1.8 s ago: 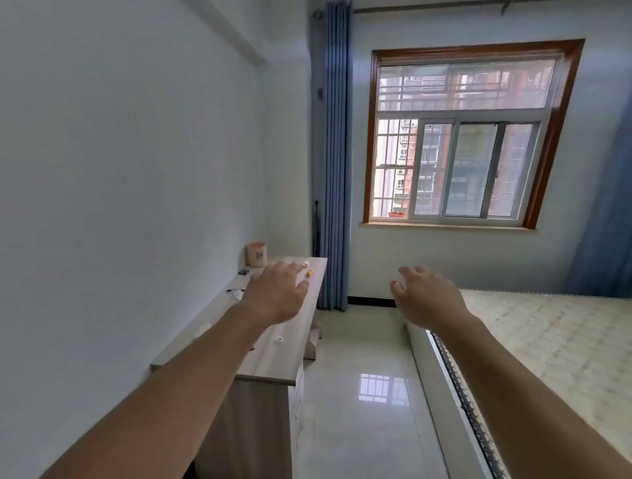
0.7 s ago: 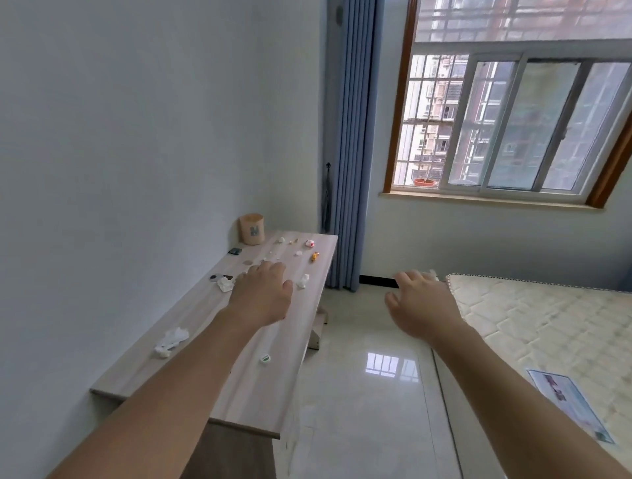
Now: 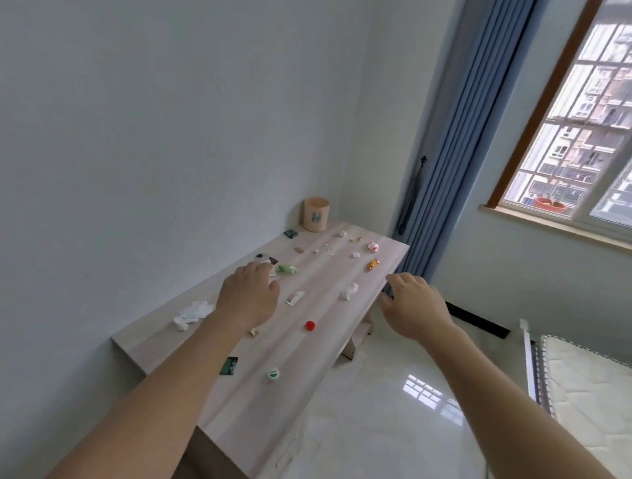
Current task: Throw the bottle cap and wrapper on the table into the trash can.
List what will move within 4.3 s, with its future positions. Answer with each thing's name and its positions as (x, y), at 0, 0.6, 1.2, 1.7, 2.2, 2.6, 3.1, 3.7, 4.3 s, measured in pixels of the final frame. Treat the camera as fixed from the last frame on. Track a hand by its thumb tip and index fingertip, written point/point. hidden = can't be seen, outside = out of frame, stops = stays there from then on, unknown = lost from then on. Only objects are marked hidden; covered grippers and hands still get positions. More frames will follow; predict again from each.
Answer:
flat dark green sachet: (229, 366) (229, 366) (229, 366) (229, 366) (229, 366) (229, 366) (221, 361) (224, 358) (219, 350)
long gold wrapper: (254, 333) (254, 333) (254, 333) (254, 333) (254, 333) (254, 333) (254, 333) (242, 334) (242, 319)
left hand: (274, 278)/(269, 263) (252, 283)/(245, 275) (267, 344)/(258, 347) (276, 371)/(271, 368) (249, 364)/(252, 368) (226, 360)/(228, 362) (228, 359)/(205, 356) (223, 352)/(217, 355) (219, 348)/(219, 346)
right hand: (381, 289)/(386, 279) (325, 271)/(326, 262) (313, 304)/(308, 302) (312, 327)/(308, 326) (295, 321)/(296, 324) (270, 315)/(269, 316) (254, 328)/(232, 315) (243, 329)/(236, 327) (244, 316)/(250, 312)

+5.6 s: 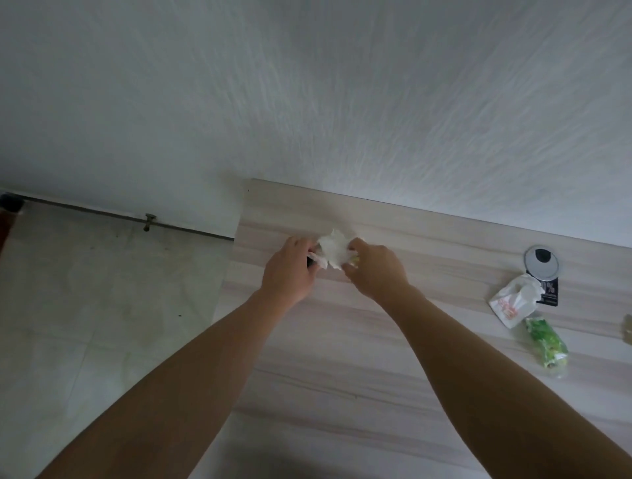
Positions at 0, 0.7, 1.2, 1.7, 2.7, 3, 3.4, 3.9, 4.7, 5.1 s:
flat dark green sachet: (309, 262) hidden hidden hidden hidden hidden hidden outside outside outside
large crumpled white tissue: (336, 249) (370, 271) hidden hidden hidden hidden hidden hidden hidden hidden
small crumpled white tissue: (317, 258) (317, 285) (319, 353) (363, 450) outside outside outside outside outside hidden
left hand: (318, 262)/(313, 249) (304, 286)/(311, 278) (324, 353)/(308, 363) (363, 456)/(356, 460) outside outside outside outside outside outside
right hand: (345, 262)/(350, 249) (379, 285)/(382, 293) (402, 351)/(399, 354) outside unknown

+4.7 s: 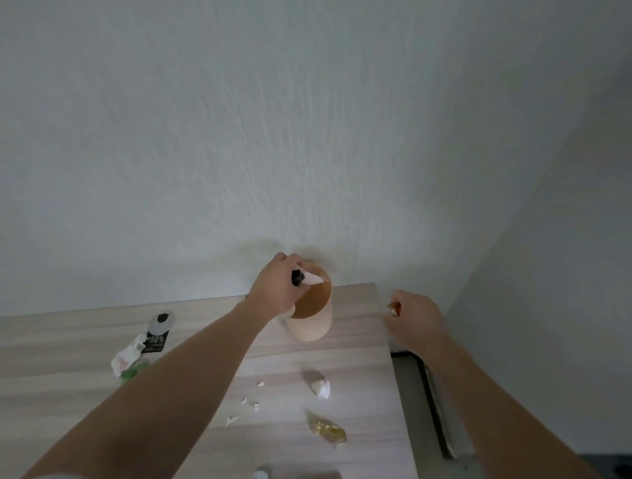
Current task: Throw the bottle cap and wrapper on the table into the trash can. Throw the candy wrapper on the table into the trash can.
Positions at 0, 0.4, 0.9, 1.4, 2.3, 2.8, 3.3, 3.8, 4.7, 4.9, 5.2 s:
flat dark green sachet: (297, 278) (304, 307) (304, 307) (304, 307) (304, 307) hidden hidden hidden hidden hidden hidden
left hand: (309, 286)/(304, 266) (299, 283)/(287, 255) (216, 281)/(211, 255) (155, 300)/(154, 276) (161, 293)/(159, 272) (145, 327)/(143, 300) (102, 416)/(104, 377) outside outside outside outside
right hand: (389, 312)/(392, 313) (390, 314)/(393, 315) (338, 297)/(343, 297) (288, 281)/(293, 279) (284, 282)/(292, 250) (276, 300)/(294, 269) (260, 386)/(276, 346) outside outside outside outside

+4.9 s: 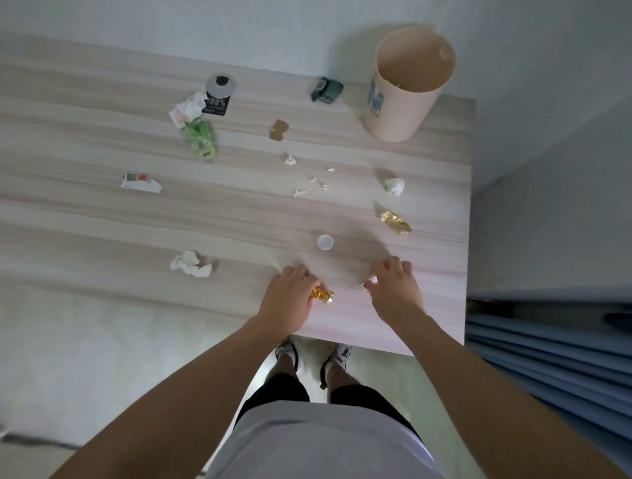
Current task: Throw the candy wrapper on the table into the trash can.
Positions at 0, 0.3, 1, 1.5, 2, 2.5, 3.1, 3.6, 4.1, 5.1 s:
orange foil candy wrapper: (320, 294) (317, 279) (312, 247) (327, 241) (331, 237) (327, 229) (268, 222) (199, 252) (214, 262) (329, 101)
small white tissue ball: (394, 186) (394, 186) (394, 186) (394, 186) (394, 186) (394, 186) (388, 186) (368, 211) (346, 239) (481, 134)
left hand: (306, 302)/(315, 291) (308, 280)/(307, 274) (305, 250)/(309, 234) (327, 245)/(325, 231) (330, 238)/(325, 231) (325, 226)/(317, 233) (270, 217)/(265, 215) (213, 254)/(190, 241) (213, 268)/(208, 271) (320, 112)/(318, 111)
right hand: (369, 280)/(372, 273) (374, 281)/(375, 276) (407, 252)/(398, 241) (391, 221)/(397, 203) (388, 218)/(398, 224) (408, 207)/(405, 210) (382, 184)/(387, 180) (353, 214)/(358, 214) (345, 239)/(345, 239) (475, 133)/(477, 128)

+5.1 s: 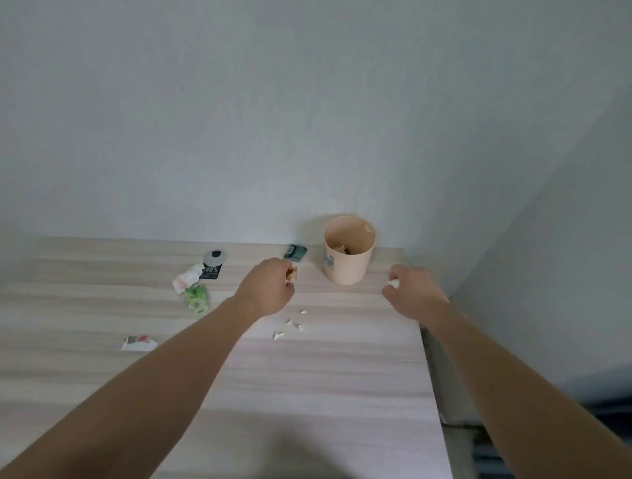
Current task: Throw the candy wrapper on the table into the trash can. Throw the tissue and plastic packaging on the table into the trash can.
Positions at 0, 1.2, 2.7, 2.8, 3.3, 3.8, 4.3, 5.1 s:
orange foil candy wrapper: (291, 274) (360, 232) (347, 247) (347, 247) hidden hidden hidden hidden
small white tissue ball: (394, 283) (421, 240) (345, 217) (341, 220) hidden hidden hidden hidden
twisted white tissue: hidden (352, 225) (334, 238) (334, 238) hidden hidden hidden hidden
left hand: (286, 281)/(284, 282) (360, 229)/(358, 213) (253, 210)/(248, 193) (248, 211)/(244, 194) (258, 214)/(254, 199) (256, 210)/(251, 195) (235, 215)/(234, 197) (92, 330)/(95, 305)
right hand: (389, 284)/(391, 279) (418, 241)/(421, 241) (338, 217)/(341, 212) (335, 220)/(339, 215) (334, 230)/(342, 209) (346, 209)/(357, 189) (345, 212)/(365, 187) (238, 330)/(264, 296)

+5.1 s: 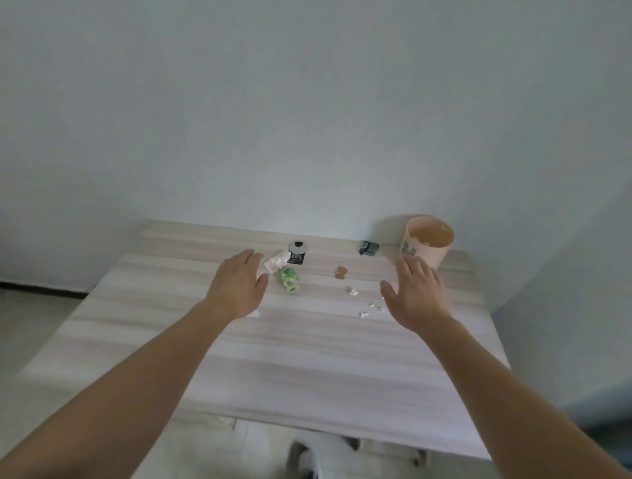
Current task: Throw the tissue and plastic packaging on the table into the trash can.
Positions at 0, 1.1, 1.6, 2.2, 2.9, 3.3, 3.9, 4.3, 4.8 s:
narrow white and red sachet: (254, 313) (254, 313) (254, 316) (252, 296) hidden hidden hidden hidden hidden
light green plastic wrapper: (288, 279) (288, 279) (285, 277) (292, 293) (331, 273) (347, 268) (344, 271) (344, 267) (368, 262)
crumpled white plastic packet: (276, 261) (276, 261) (276, 261) (276, 261) (276, 261) (285, 257) (283, 268) (283, 268) (301, 257)
left hand: (264, 273)/(258, 257) (234, 303)/(238, 288) (241, 312)/(243, 303) (247, 290)/(248, 292) (275, 269)/(270, 260) (287, 265)/(279, 249) (279, 265)/(276, 266) (273, 267)/(284, 263) (302, 258)/(293, 259)
right hand: (384, 281)/(398, 259) (288, 289)/(300, 273) (282, 284)/(282, 271) (288, 289)/(293, 291) (323, 268)/(328, 260) (336, 268)/(345, 258) (334, 273)/(346, 264) (346, 269)/(342, 261) (368, 262)/(367, 257)

